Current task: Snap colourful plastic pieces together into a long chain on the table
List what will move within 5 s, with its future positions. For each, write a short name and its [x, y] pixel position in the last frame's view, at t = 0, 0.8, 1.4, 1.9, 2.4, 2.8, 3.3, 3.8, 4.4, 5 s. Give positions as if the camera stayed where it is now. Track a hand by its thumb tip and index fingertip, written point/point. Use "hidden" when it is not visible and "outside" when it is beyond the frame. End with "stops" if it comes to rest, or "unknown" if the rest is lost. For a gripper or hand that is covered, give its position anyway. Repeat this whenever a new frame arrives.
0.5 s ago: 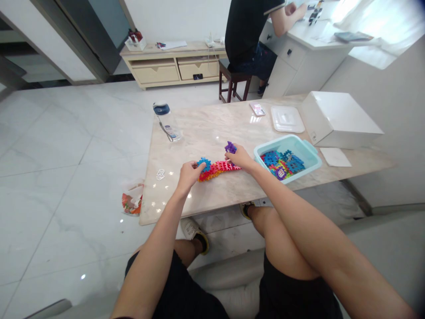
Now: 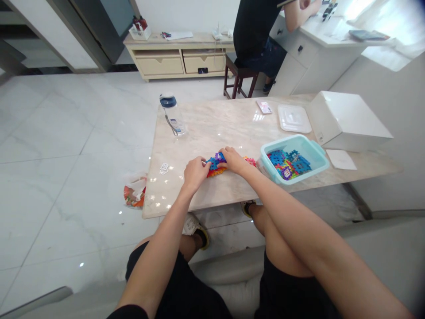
blue plastic gear piece: [212, 163] [211, 165] [214, 160] [221, 157] [215, 159] [209, 160] [212, 159] stops
left hand: [209, 163]/[206, 162] [207, 174]/[206, 165] [216, 164]/[212, 149] [226, 159]/[224, 149] [218, 159]/[217, 154] [207, 159]/[206, 151] [210, 161]/[211, 152] [212, 162]/[214, 156] stops
right hand: [218, 166]/[218, 156] [227, 166]/[227, 157] [284, 138]/[279, 135] [303, 150]/[297, 147] unknown

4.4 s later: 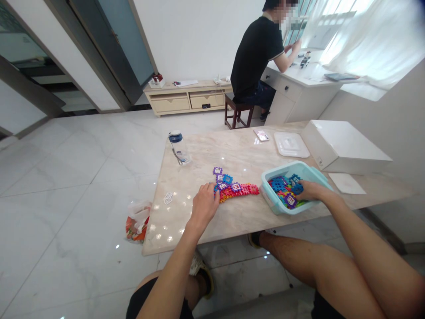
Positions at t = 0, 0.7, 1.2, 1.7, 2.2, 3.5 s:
bunch of mostly blue plastic pieces: [297, 187] [297, 187] [300, 183] [290, 165] [220, 187] [228, 188]
left hand: [217, 192]/[218, 186] [217, 191]/[217, 186] [217, 191]/[217, 186] [212, 190]/[212, 185] [198, 196]/[197, 190] [214, 199]/[214, 193]
right hand: [296, 198]/[295, 185] [293, 198]/[294, 184] [298, 193]/[299, 179] [277, 172]/[283, 159] [226, 194]/[222, 178] [234, 190]/[231, 180]

